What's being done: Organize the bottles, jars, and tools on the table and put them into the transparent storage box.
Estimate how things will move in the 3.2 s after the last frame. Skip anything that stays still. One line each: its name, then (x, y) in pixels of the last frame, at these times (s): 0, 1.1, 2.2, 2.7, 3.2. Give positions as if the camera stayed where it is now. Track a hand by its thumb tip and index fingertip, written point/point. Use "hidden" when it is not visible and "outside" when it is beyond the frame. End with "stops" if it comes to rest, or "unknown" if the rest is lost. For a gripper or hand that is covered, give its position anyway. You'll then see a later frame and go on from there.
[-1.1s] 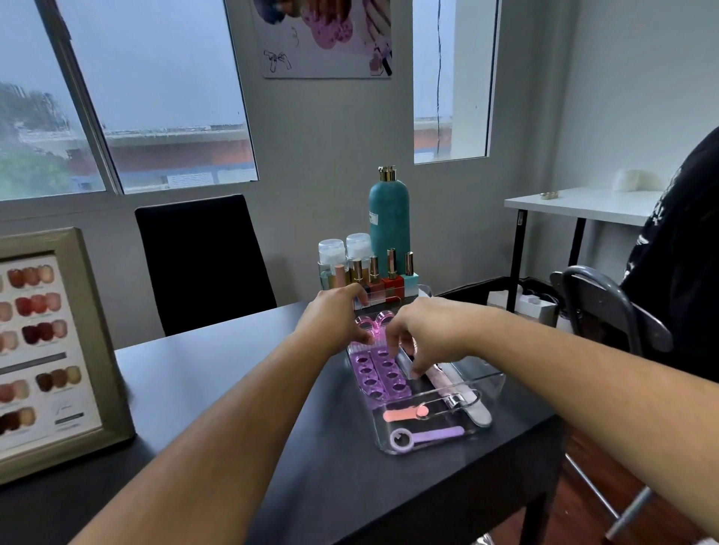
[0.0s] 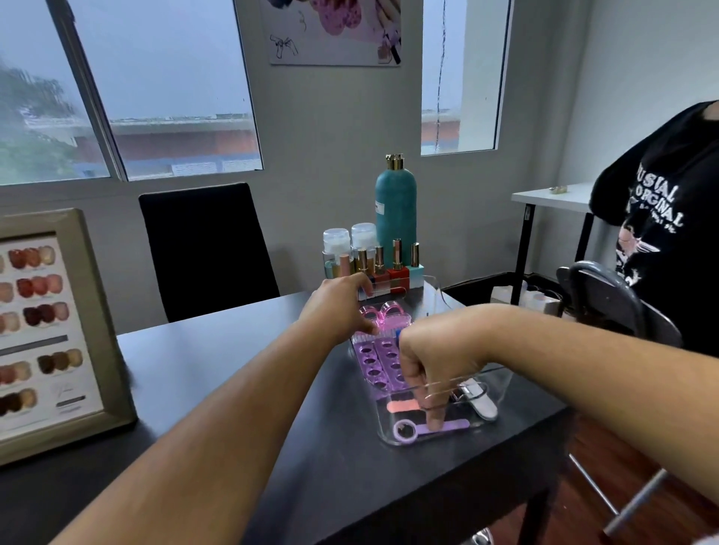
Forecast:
transparent storage box: (427, 373) (427, 373) (427, 373) (427, 373) (435, 329)
purple nail tool with round head: (430, 428) (415, 407) stops
left hand: (384, 330)/(372, 292) (383, 329)/(372, 293) (387, 321)/(369, 280) (400, 423)/(382, 350) (434, 352)/(396, 318)
right hand: (424, 429)/(429, 403) (412, 404)/(419, 387) (426, 307)/(436, 307) (498, 409)/(473, 370) (496, 329)/(502, 326)

